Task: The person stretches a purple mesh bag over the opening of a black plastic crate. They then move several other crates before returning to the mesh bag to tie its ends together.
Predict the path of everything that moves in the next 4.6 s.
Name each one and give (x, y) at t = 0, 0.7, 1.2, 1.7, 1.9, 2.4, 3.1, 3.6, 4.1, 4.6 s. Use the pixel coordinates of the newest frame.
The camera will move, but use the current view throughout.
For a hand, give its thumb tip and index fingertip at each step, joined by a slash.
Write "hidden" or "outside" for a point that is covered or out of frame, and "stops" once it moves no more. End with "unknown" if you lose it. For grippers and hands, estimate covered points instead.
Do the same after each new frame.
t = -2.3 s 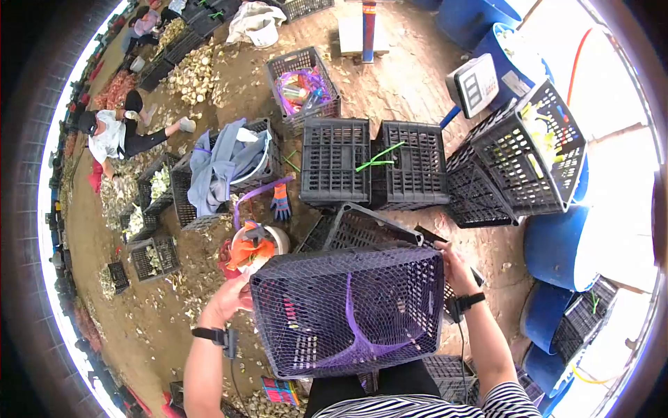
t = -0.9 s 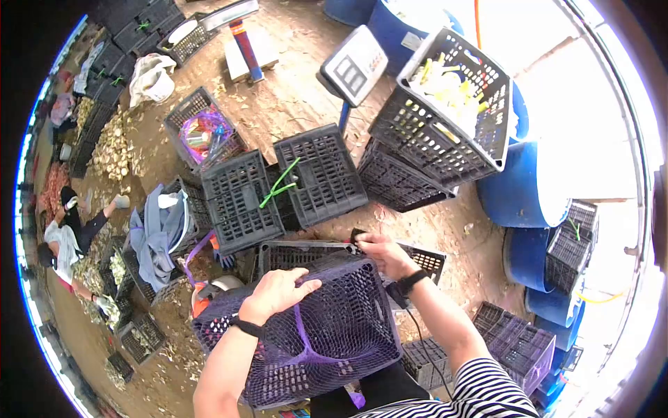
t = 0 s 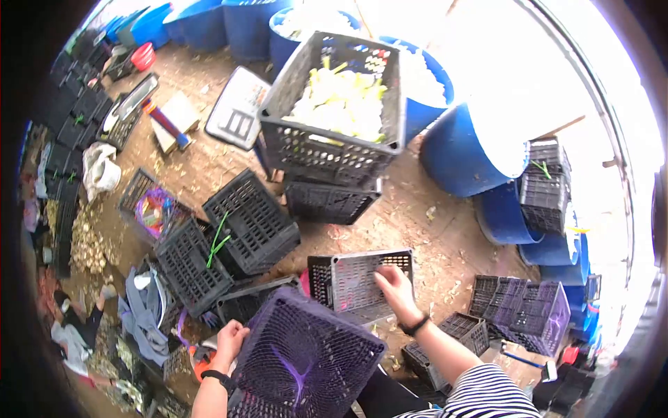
black crate covered with purple mesh: (303, 361) (353, 376) (487, 398) (586, 344) (577, 328) (561, 319) stops
black plastic crate with grey rim: (360, 284) (360, 284) (360, 284) (360, 284) (360, 284) (360, 284) (381, 286) (393, 329) (307, 396) outside
left hand: (246, 330)/(242, 333) outside/(318, 414) outside outside outside (367, 365)/(346, 351) (396, 305)/(394, 305) outside/(405, 416) outside outside
right hand: (370, 281)/(376, 276) outside outside (572, 366)/(577, 363) (575, 348)/(573, 347) (485, 397)/(481, 402) outside (482, 408)/(467, 404) outside outside

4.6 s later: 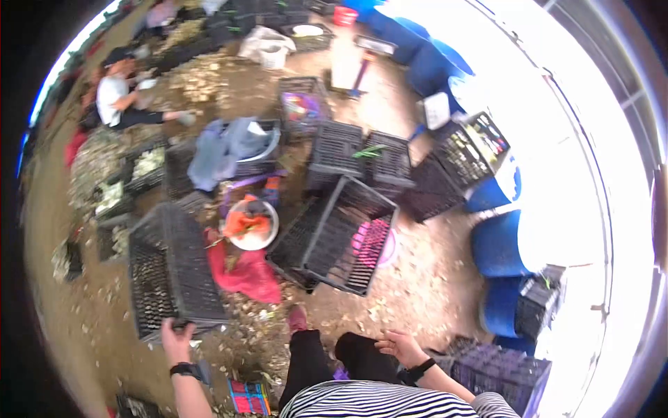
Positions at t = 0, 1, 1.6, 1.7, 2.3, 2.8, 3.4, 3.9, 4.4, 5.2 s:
black plastic crate: (350, 235) (336, 246) (280, 276) (259, 288) (161, 266) stops
left hand: (188, 326)/(177, 320) (326, 279)/(318, 274) (285, 332)/(284, 327) (266, 338)/(266, 336) (193, 285)/(196, 286) (316, 228)/(311, 222) (367, 155)/(366, 146) (369, 144)/(368, 145) (367, 148)/(367, 149) (371, 152)/(373, 148)
right hand: (391, 332)/(385, 330) (371, 255)/(371, 256) (328, 270)/(327, 273) (316, 275)/(311, 277) (354, 271)/(354, 274) (387, 185)/(388, 188) (384, 161)/(383, 153) stops

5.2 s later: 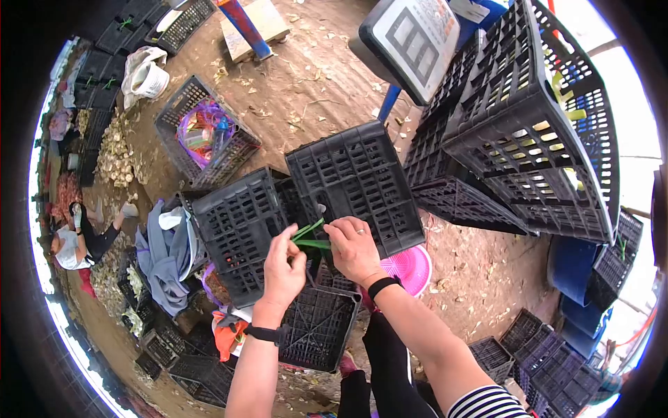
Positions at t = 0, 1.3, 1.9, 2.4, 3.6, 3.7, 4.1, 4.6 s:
black plastic crate: (246, 235) (246, 235) (246, 235) (246, 235) (258, 262) (262, 264) (268, 266) (256, 274)
black plastic crate: (355, 191) (355, 191) (355, 191) (355, 191) (355, 240) (350, 247) (351, 255) (371, 243)
black plastic crate: (291, 201) (291, 201) (291, 201) (291, 201) (298, 245) (307, 239) hidden hidden
green plastic tie: (308, 236) (297, 225) (308, 253) (301, 299) hidden hidden (231, 221) (231, 221)
left hand: (297, 252)/(298, 238) (288, 212)/(288, 214) (275, 249)/(284, 246) (242, 382)/(256, 382) (229, 292)/(227, 285) (232, 297)/(230, 289) (242, 331)/(249, 321) (230, 282)/(237, 269)
right hand: (337, 241)/(329, 227) (336, 241)/(329, 226) (336, 242)/(329, 228) (336, 242)/(328, 229) (337, 280)/(332, 272) (332, 251)/(332, 242) (360, 256)/(376, 247) (405, 257)/(414, 259)

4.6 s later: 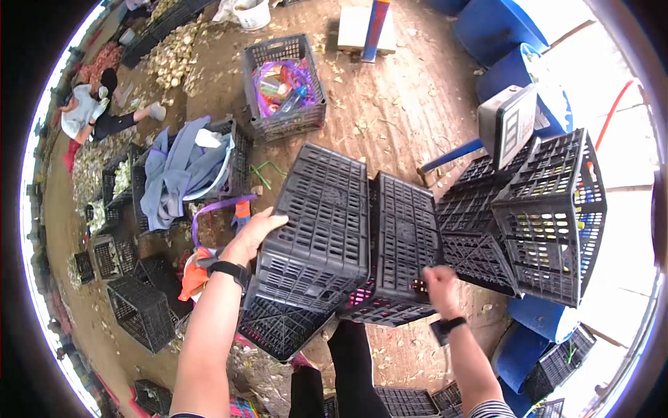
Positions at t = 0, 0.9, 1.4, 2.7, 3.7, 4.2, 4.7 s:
black plastic crate: (318, 225) (194, 345) outside outside outside outside outside
black plastic crate: (405, 249) (373, 275) (359, 346) (329, 335) (329, 315) (347, 309) (342, 304)
black plastic crate: hidden (265, 324) (261, 407) hidden hidden outside outside
green plastic tie: hidden (290, 272) (290, 272) (286, 400) outside outside outside
left hand: (287, 220)/(291, 213) (178, 396)/(189, 383) outside outside outside outside (224, 413)/(222, 413)
right hand: (427, 270)/(431, 275) (416, 362)/(400, 355) (414, 405)/(388, 400) outside/(377, 413) (358, 416)/(373, 401) (379, 399)/(388, 387) (383, 401)/(391, 390)

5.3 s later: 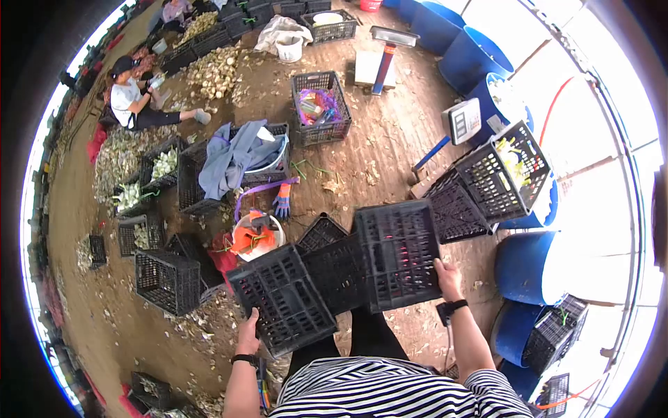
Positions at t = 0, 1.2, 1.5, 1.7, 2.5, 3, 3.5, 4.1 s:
black plastic crate: (282, 300) (448, 298) (318, 282) (312, 280) (344, 280) stops
black plastic crate: (399, 254) (420, 308) (425, 321) stops
black plastic crate: (336, 274) hidden hidden hidden (332, 314) stops
purple mesh bag: hidden hidden hidden hidden hidden outside (335, 409) outside
left hand: (257, 308)/(263, 308) (270, 291)/(275, 264) (207, 350)/(198, 326) (220, 337)/(208, 317) (360, 408)/(365, 406) (356, 416)/(355, 414) (327, 402)/(323, 403) outside
right hand: (436, 261)/(435, 270) (550, 369)/(546, 356) (503, 333)/(497, 326) (422, 293)/(414, 288) outside outside outside outside

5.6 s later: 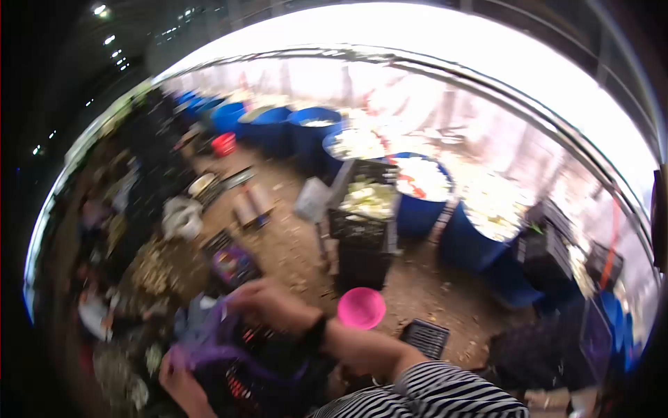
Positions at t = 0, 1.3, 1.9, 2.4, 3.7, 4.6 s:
purple mesh bag: (214, 334) (194, 388) (215, 401) (221, 406) (216, 367) (218, 379)
left hand: (173, 353)/(177, 349) (201, 402)/(189, 393) (181, 392)/(202, 389) (192, 393)/(204, 387) (159, 382)/(163, 382) (191, 389)/(190, 386)
right hand: (237, 302)/(235, 307) (188, 369)/(187, 365) (218, 403)/(224, 400) (217, 407)/(223, 404) (281, 292)/(283, 299) (257, 357)/(257, 356)

